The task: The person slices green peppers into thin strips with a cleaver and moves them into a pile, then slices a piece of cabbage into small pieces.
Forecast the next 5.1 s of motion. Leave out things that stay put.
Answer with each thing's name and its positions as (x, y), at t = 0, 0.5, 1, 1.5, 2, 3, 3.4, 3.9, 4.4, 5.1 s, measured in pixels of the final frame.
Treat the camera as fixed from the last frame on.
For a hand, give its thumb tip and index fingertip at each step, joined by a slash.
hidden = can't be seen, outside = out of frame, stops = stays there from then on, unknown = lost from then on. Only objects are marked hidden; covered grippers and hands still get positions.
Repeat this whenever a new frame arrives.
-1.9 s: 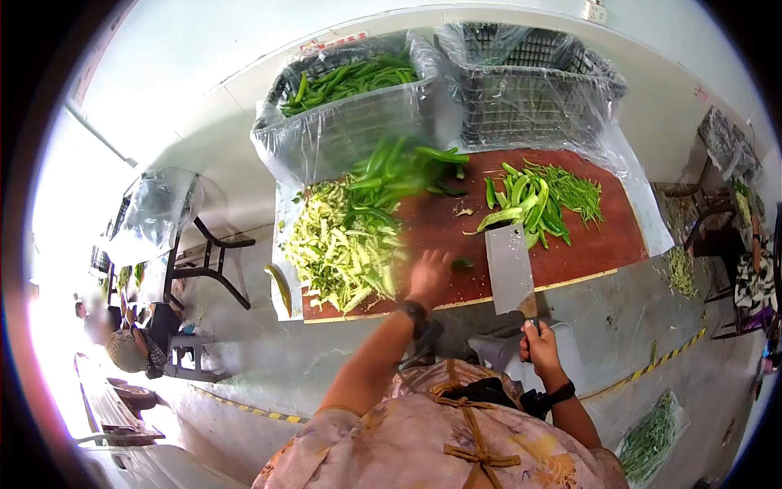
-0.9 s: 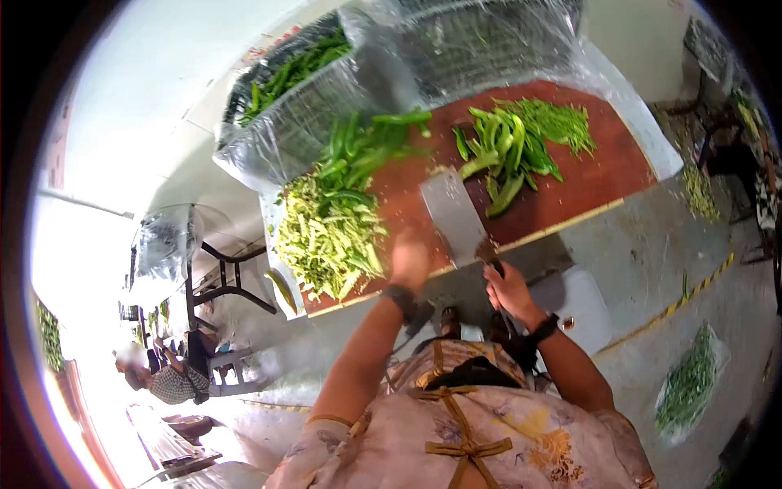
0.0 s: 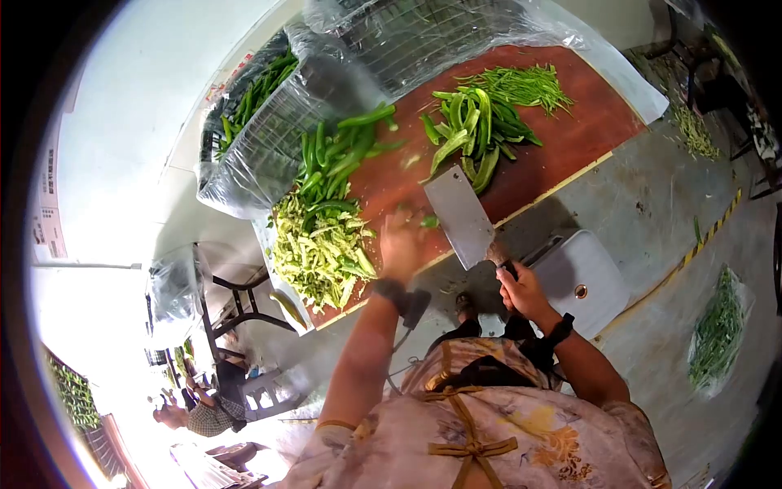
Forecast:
steel cleaver: (461, 218) (465, 227) (460, 222) (454, 227) (435, 224) (418, 198) (411, 194) (447, 185) (469, 224) (442, 227)
short green pepper piece: (425, 221) (428, 219) (429, 219) (428, 218) (430, 217) (423, 221) (424, 218) (425, 213) (410, 210) (410, 217)
left hand: (421, 229)/(423, 211) (423, 224)/(422, 205) (434, 241)/(427, 213) (426, 235)/(428, 214) (420, 225)/(426, 210) (422, 235)/(422, 217) (366, 196)/(361, 183) (421, 222)/(417, 200) (417, 227)/(412, 214) (416, 227)/(413, 218)
right hand: (499, 265)/(501, 275) (496, 278)/(497, 287) (477, 278)/(477, 285) (468, 282)/(469, 290) (445, 279)/(451, 287) (426, 251)/(431, 260) (430, 240)/(438, 249) (472, 232)/(475, 244) (517, 266)/(514, 262) (494, 269)/(489, 251)

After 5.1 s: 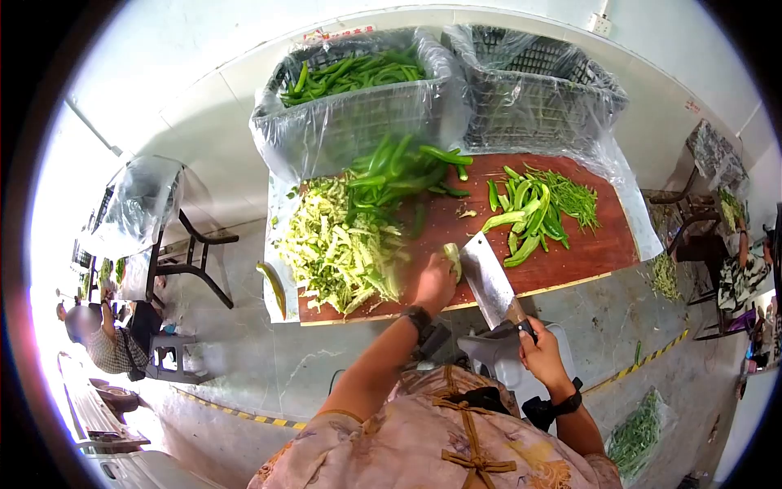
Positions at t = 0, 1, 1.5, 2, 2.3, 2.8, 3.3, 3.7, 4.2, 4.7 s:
steel cleaver: (489, 281) (466, 226) (461, 213) (483, 222) (469, 221) (457, 222) (451, 223) (448, 223) (457, 223) (485, 241)
left hand: (453, 271)/(453, 262) (454, 269)/(452, 263) (455, 272)/(453, 264) (437, 267)/(441, 260) (450, 273)/(453, 266) (447, 276)/(454, 260) (446, 278)/(454, 262) (447, 279)/(455, 260) (446, 279)/(461, 262) (433, 266)/(436, 257)
right hand: (521, 329)/(518, 314) (475, 284)/(484, 269) (472, 263)/(479, 254) (502, 282)/(508, 268) (488, 279)/(495, 268) (486, 278)/(493, 265) (491, 274)/(494, 258) (487, 273)/(489, 257) (488, 275)/(492, 261) (515, 294)/(512, 281)

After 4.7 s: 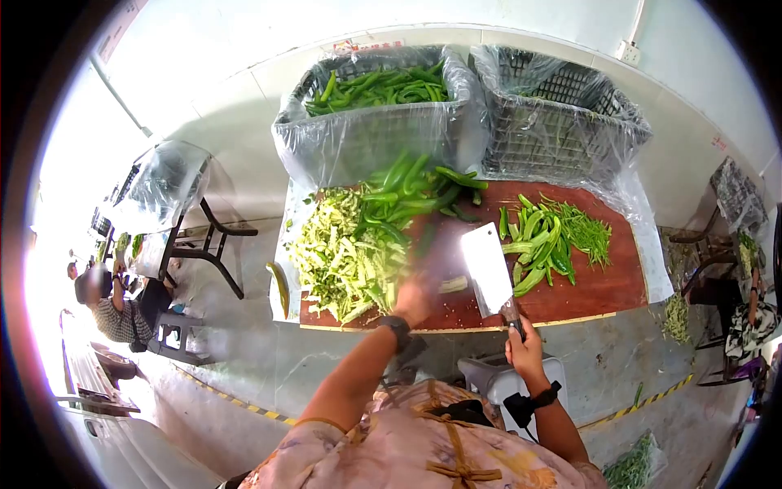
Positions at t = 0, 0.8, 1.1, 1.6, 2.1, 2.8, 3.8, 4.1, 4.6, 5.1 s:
steel cleaver: (487, 269) (475, 334) (475, 335) (471, 326) (473, 322) (471, 322) (462, 306) (463, 303) (460, 306) (472, 321)
short green pepper piece: (453, 285) (454, 286) (453, 286) (445, 284) (444, 285) (439, 286) (433, 285) (435, 287) (437, 290) (439, 294)
left hand: (434, 288)/(438, 280) (443, 301)/(441, 295) (444, 299)/(444, 281) (442, 294)/(444, 266) (442, 295)/(437, 263) (430, 285)/(436, 267) (430, 286)/(435, 267) (430, 286)/(436, 268) (425, 272)/(423, 271) (431, 283)/(432, 270)
right hand: (510, 325)/(510, 312) (509, 378)/(503, 376) (505, 376)/(499, 375) (502, 372)/(496, 366) (510, 362)/(506, 359) (511, 359)/(507, 360) (500, 343)/(494, 342) (496, 347)/(490, 336) (496, 351)/(494, 335) (508, 362)/(501, 356)

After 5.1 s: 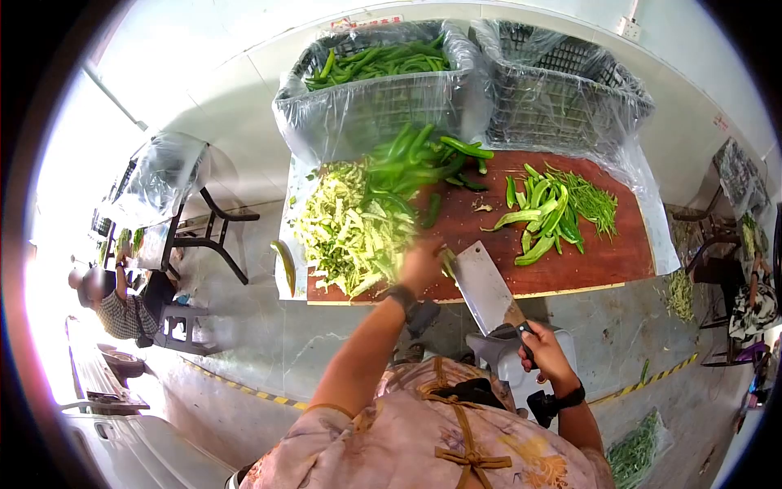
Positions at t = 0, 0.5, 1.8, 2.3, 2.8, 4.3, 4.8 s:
steel cleaver: (484, 289) (492, 274) (508, 292) (504, 288) (492, 308) (483, 296) (480, 294)
short green pepper piece: (448, 264) (451, 260) (512, 201) stops
left hand: (440, 252)/(441, 240) (435, 253)/(440, 242) (436, 232)/(444, 217) (450, 254)/(456, 244) (445, 262)/(448, 249) (442, 265)/(445, 242) (438, 257)/(444, 238)
right hand: (522, 330)/(514, 325) (525, 324)/(518, 314) (531, 341)/(530, 341) (527, 335)/(525, 333) (526, 354)/(523, 354) (511, 340)/(510, 338) (515, 333)/(510, 330)

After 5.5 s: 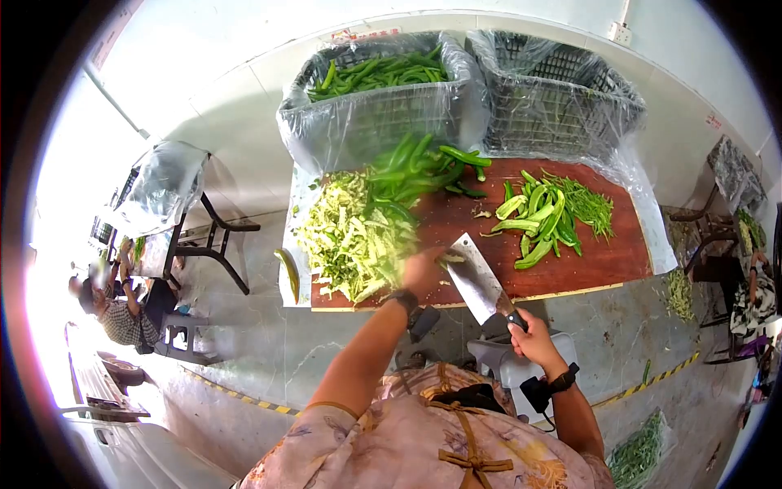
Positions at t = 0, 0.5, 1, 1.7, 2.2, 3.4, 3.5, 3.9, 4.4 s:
steel cleaver: (475, 279) (475, 280) (469, 277) (479, 273) (502, 273) (432, 265) (421, 256) (486, 226) (440, 232)
short green pepper half: (447, 260) (444, 266) (444, 258) (445, 267) (455, 254) (385, 273) (393, 273) (368, 248) (374, 263)
left hand: (437, 258)/(444, 246) (438, 259)/(443, 246) (437, 253)/(439, 240) (386, 220)/(382, 211) (445, 255)/(451, 247) (386, 287)/(380, 275) (395, 290)/(391, 276) (380, 257)/(373, 246) (382, 273)/(378, 262)
right hand: (510, 322)/(507, 316) (511, 317)/(507, 313) (507, 322)/(508, 302) (514, 321)/(509, 311) (527, 321)/(528, 308) (447, 318)/(451, 315) (436, 310)/(439, 302) (486, 285)/(499, 273) (454, 290)/(467, 269)

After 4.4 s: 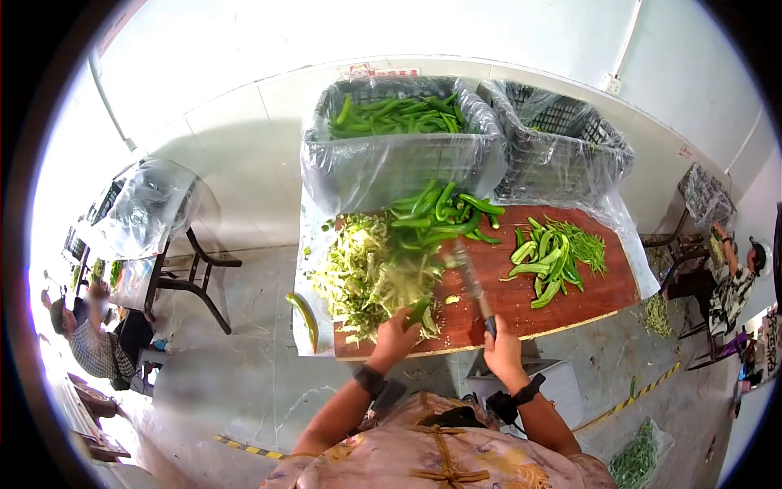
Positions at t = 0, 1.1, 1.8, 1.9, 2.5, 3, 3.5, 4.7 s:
steel cleaver: (470, 279) (473, 286) (519, 263) (565, 255) (592, 284) (573, 261) (563, 273) (575, 295)
short green pepper half: (418, 312) (466, 308) (465, 250) (484, 247) (516, 246) hidden hidden hidden
pile of split green peppers: (546, 260) (546, 260) (546, 260) (546, 260) (546, 260) (523, 254) (511, 250) (482, 244)
left hand: (418, 320)/(411, 309) (455, 318)/(454, 306) (459, 266)/(452, 263) (474, 264)/(468, 262) (504, 261)/(500, 246) (536, 304)/(547, 285) (525, 292)/(530, 286) (492, 273)/(499, 262)
right hand: (487, 332)/(497, 312) (498, 341)/(495, 331) (560, 304)/(552, 297) (590, 300)/(585, 291) (603, 321)/(606, 311) (591, 310)/(592, 300) (580, 313)/(584, 299) (583, 338)/(587, 332)

